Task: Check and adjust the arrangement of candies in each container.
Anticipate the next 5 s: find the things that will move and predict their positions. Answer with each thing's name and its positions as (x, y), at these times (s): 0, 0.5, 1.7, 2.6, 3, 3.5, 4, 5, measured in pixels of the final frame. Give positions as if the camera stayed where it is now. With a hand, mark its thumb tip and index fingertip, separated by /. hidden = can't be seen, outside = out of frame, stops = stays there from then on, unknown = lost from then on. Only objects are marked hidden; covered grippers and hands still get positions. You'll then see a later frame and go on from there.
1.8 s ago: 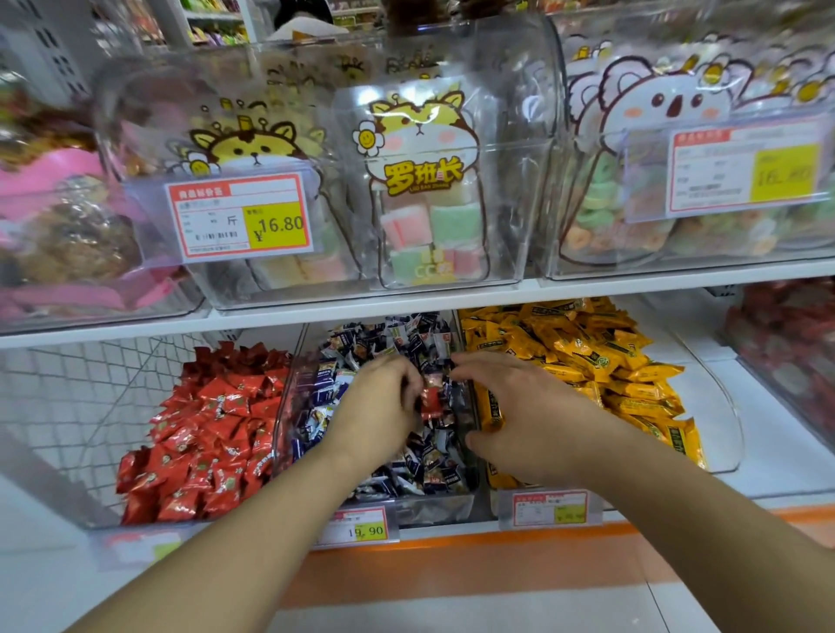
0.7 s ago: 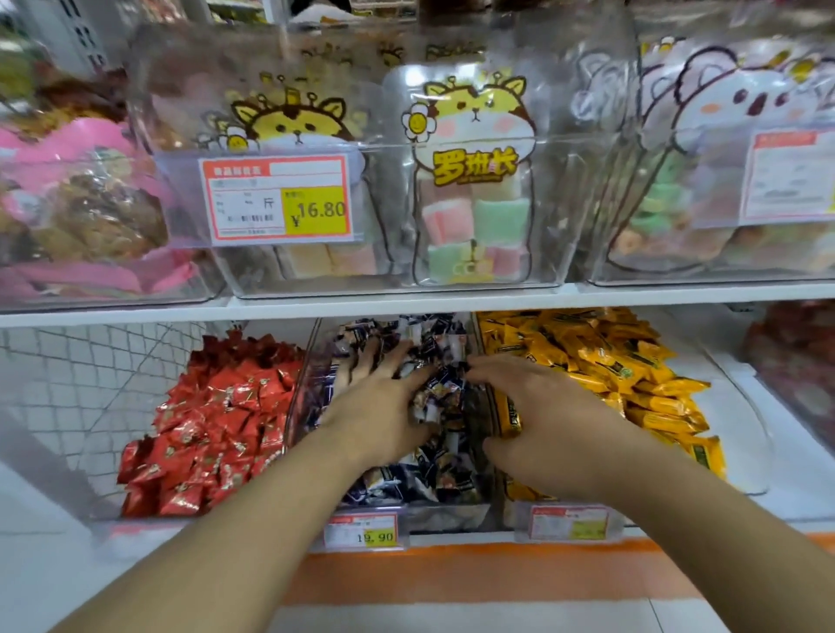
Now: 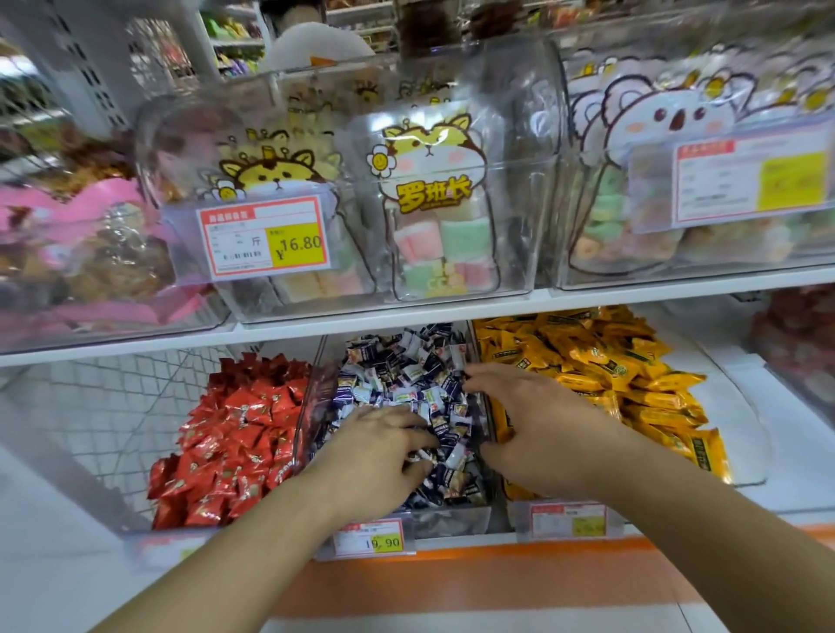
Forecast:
left hand: (434, 457)/(443, 429) (470, 395)/(459, 326) (422, 450)/(435, 406) (456, 438)/(456, 391) (437, 388)/(435, 354) (469, 457)/(471, 401) (433, 407)/(430, 382) (423, 435)/(420, 414)
right hand: (480, 441)/(458, 368) (480, 434)/(453, 365) (480, 438)/(455, 370) (486, 435)/(466, 402) stops

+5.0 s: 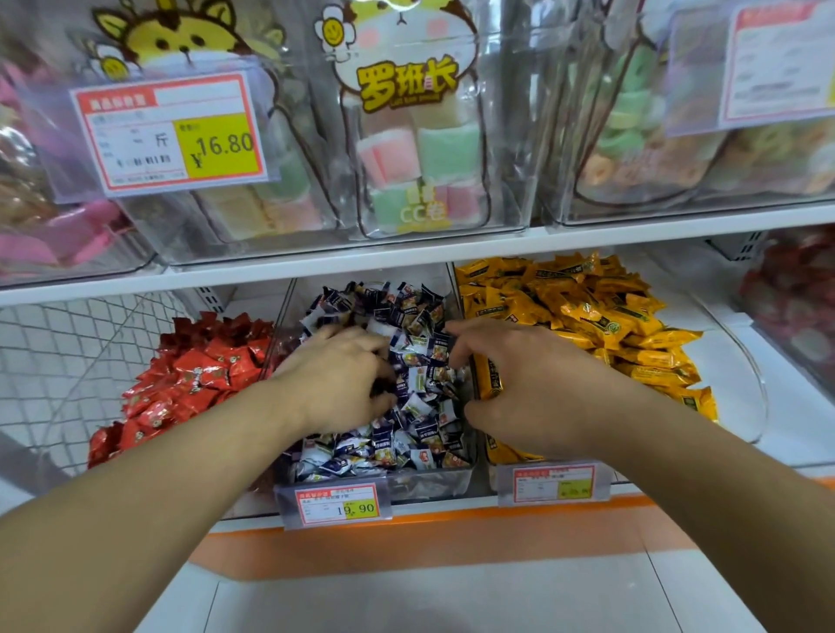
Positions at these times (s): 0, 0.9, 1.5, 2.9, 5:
left hand: (400, 397)/(397, 376) (390, 406)/(437, 357) (436, 421)/(464, 371) (362, 404)/(397, 394) (341, 432)/(367, 405)
right hand: (469, 402)/(449, 366) (468, 401)/(448, 367) (472, 406)/(456, 379) (471, 401)/(445, 363) (394, 395)/(373, 407)

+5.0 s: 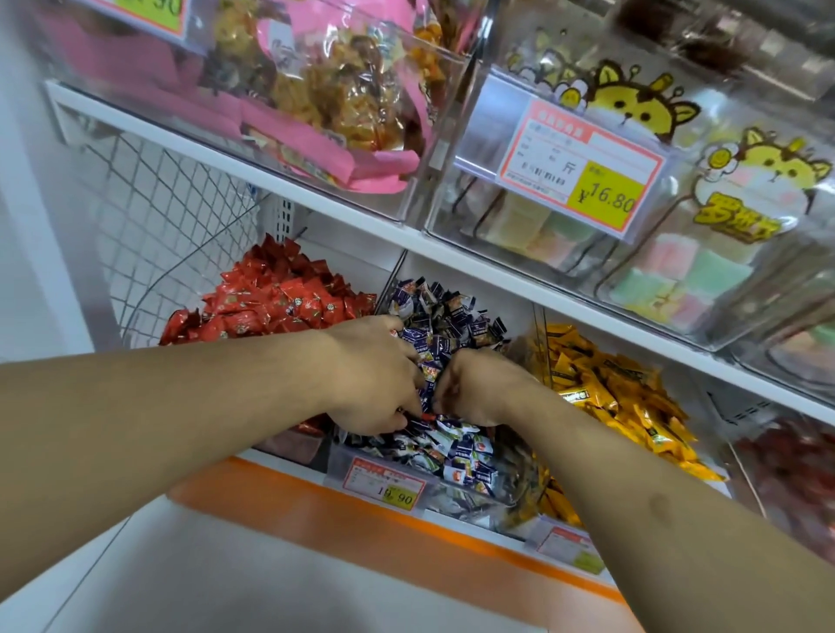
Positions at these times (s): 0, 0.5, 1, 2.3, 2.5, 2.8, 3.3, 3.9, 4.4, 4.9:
red wrapped candy: hidden (434, 412) (478, 369) hidden hidden hidden hidden hidden hidden hidden
right hand: (444, 405)/(426, 407) (445, 402)/(431, 405) (491, 360)/(491, 368) (533, 405)/(512, 374) (537, 403)/(518, 386) (544, 404)/(524, 398) (546, 405)/(526, 397) (373, 444)/(374, 399) (420, 401)/(422, 385) (379, 446)/(375, 405)

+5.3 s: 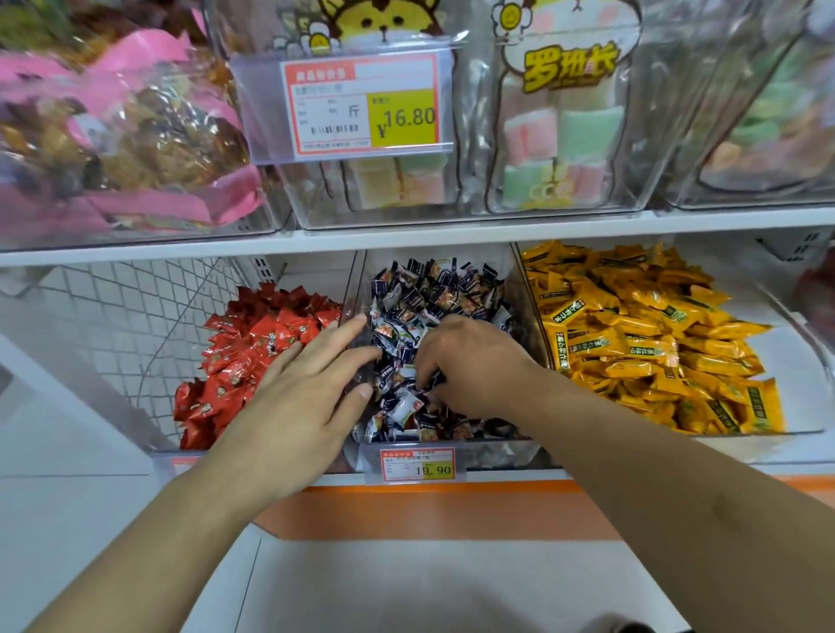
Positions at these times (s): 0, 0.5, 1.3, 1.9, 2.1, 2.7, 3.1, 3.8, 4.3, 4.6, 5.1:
red wrapped candy: hidden hidden (405, 417) (405, 417) (405, 417) (407, 406) (379, 363) hidden hidden hidden hidden
red wrapped candy: hidden hidden hidden hidden hidden hidden (410, 410) (418, 415) (422, 417) (406, 382) (372, 365)
left hand: (367, 381)/(384, 342) (367, 383)/(385, 347) (365, 383)/(385, 351) (367, 384)/(384, 352) (367, 382)/(384, 349) (371, 375)/(378, 334) (362, 361)/(366, 357) (366, 383)/(377, 327) (366, 391)/(381, 350) (368, 379)/(381, 345) (353, 358)/(355, 347)
right hand: (426, 391)/(414, 381) (434, 369)/(417, 358) (450, 365)/(438, 358) (442, 389)/(427, 394) (408, 402)/(391, 395) (420, 386)/(415, 398) (390, 348)/(381, 344) (448, 398)/(420, 388) (424, 401)/(418, 409) (405, 385)/(407, 388) (394, 375)/(372, 346)

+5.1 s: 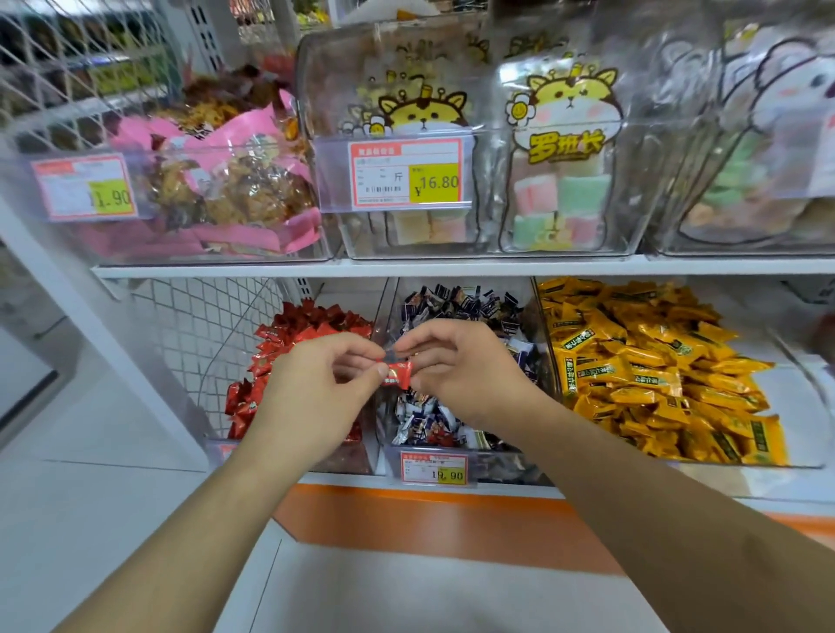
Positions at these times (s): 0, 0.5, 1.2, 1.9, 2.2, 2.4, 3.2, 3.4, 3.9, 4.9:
red wrapped candy: (442, 436) (442, 436) (442, 436) (424, 388) (360, 353) hidden hidden hidden hidden hidden
red wrapped candy: hidden hidden hidden hidden hidden hidden (451, 440) (447, 435) (443, 397) hidden
left hand: (382, 367)/(384, 358) (404, 403)/(417, 359) (392, 408)/(410, 374) (408, 393)/(412, 357) (360, 361)/(361, 348) (361, 379)/(369, 338) (382, 416)/(411, 382) (383, 415)/(412, 383) (395, 409)/(412, 381) (386, 398)/(397, 350)
right hand: (416, 385)/(399, 358) (449, 426)/(425, 423) (453, 435)/(444, 434) (440, 371)/(431, 376) (409, 361)/(397, 353) (438, 417)/(417, 427) (441, 422)/(443, 423) (441, 421)/(441, 424) (452, 382)/(443, 394) (438, 416)/(432, 412)

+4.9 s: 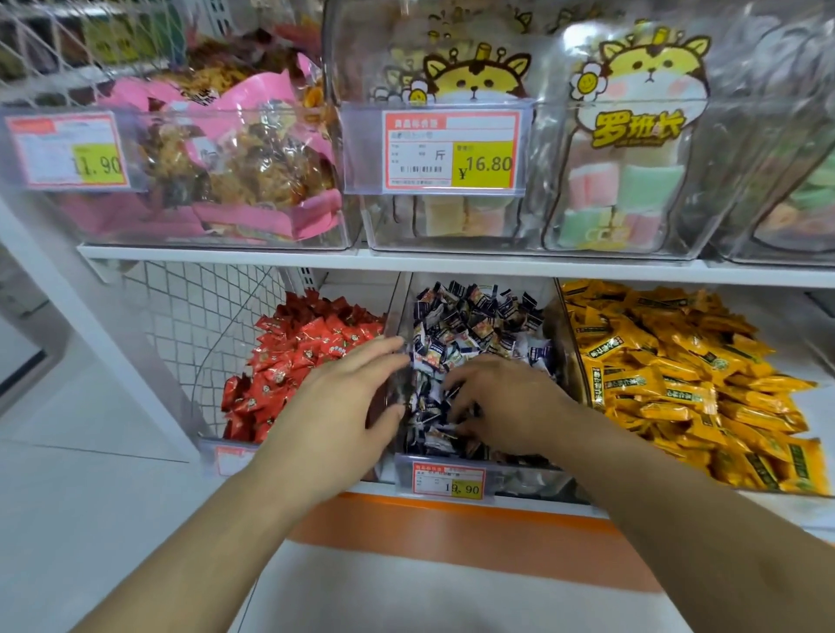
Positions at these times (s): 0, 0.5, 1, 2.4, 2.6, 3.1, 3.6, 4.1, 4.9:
left hand: (399, 403)/(412, 351) (402, 403)/(412, 353) (399, 403)/(413, 359) (400, 404)/(415, 370) (401, 405)/(415, 370) (400, 405)/(415, 372) (555, 441)/(553, 357) (520, 411)/(529, 360) (551, 463)/(559, 411)
right hand: (452, 423)/(445, 419) (499, 392)/(478, 391) (440, 442)/(430, 422) (456, 399)/(439, 381) (453, 390)/(445, 375) (509, 363)/(480, 328) (561, 354)/(550, 317) (560, 351)/(551, 313) (565, 354)/(550, 322)

